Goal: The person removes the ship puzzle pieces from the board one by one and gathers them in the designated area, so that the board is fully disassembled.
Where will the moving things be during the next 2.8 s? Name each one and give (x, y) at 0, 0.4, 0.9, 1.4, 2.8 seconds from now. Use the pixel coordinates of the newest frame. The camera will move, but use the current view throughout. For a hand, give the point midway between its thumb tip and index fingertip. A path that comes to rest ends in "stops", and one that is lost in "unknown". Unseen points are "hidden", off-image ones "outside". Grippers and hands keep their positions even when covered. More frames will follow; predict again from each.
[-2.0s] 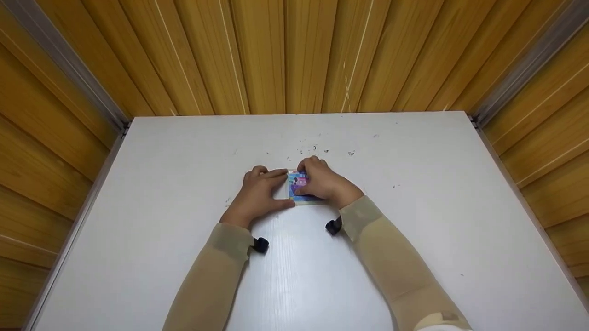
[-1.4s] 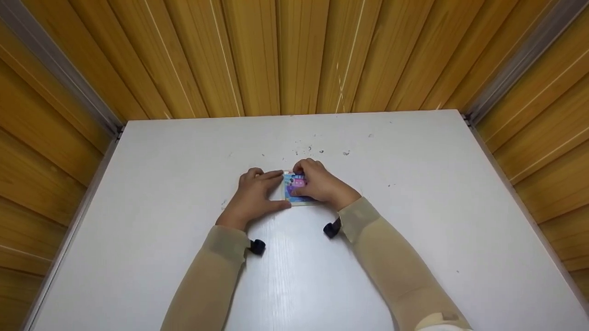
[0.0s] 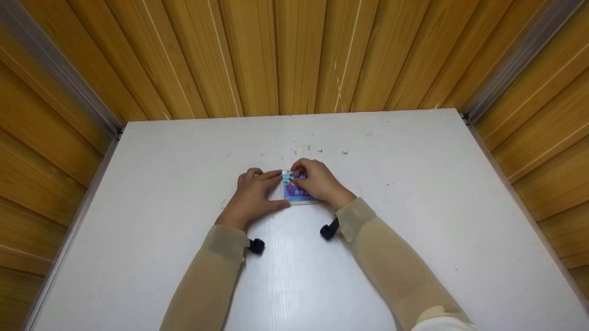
light blue corner puzzle piece with dark spot: (289, 177) (288, 178) (288, 178) (288, 177) (327, 149)
right hand: (297, 179) (297, 179) (297, 179) (296, 179) (337, 151)

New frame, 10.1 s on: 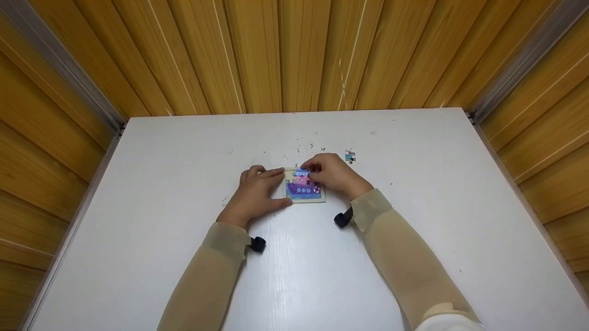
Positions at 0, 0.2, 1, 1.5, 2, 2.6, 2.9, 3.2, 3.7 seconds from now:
blue and pink puzzle piece with cabin windows: (302, 174) (302, 171) (334, 151) (356, 145) (365, 147) (369, 155) (369, 155) stops
right hand: (310, 174) (309, 172) (344, 154) (367, 151) (377, 151) (381, 157) (381, 158) (380, 157) (367, 150)

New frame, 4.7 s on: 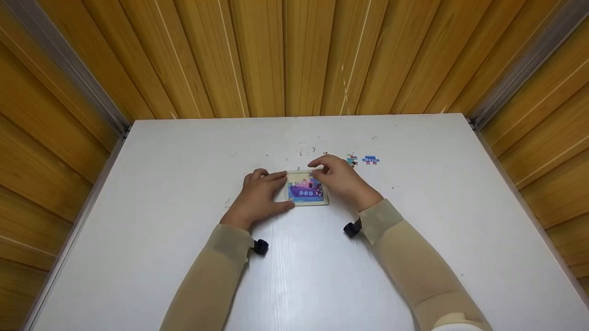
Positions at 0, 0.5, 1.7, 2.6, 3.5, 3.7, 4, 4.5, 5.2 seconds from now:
blue sky corner puzzle piece: (313, 177) (316, 178) (316, 177) (317, 177) (318, 177) (318, 177) (319, 177) (319, 172) (348, 159)
right hand: (315, 173) (316, 182) (318, 179) (318, 181) (318, 181) (319, 181) (320, 181) (320, 178) (352, 165)

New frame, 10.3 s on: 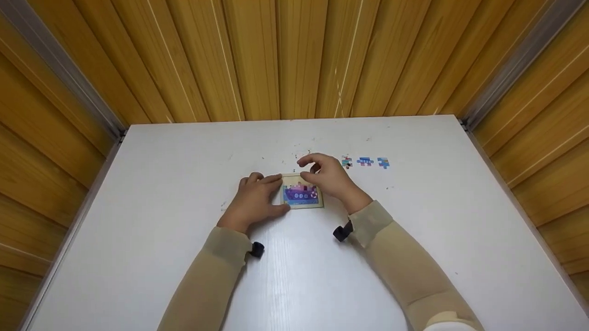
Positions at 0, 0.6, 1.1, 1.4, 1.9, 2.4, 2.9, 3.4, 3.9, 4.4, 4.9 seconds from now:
purple ship bow puzzle piece: (289, 192) (289, 192) (289, 192) (290, 193) (290, 193) (290, 193) (290, 192) (290, 191) (290, 188) (292, 180) (314, 174)
right hand: (304, 172) (299, 182) (298, 190) (299, 191) (298, 192) (299, 192) (299, 191) (299, 191) (298, 188) (302, 180) (324, 175)

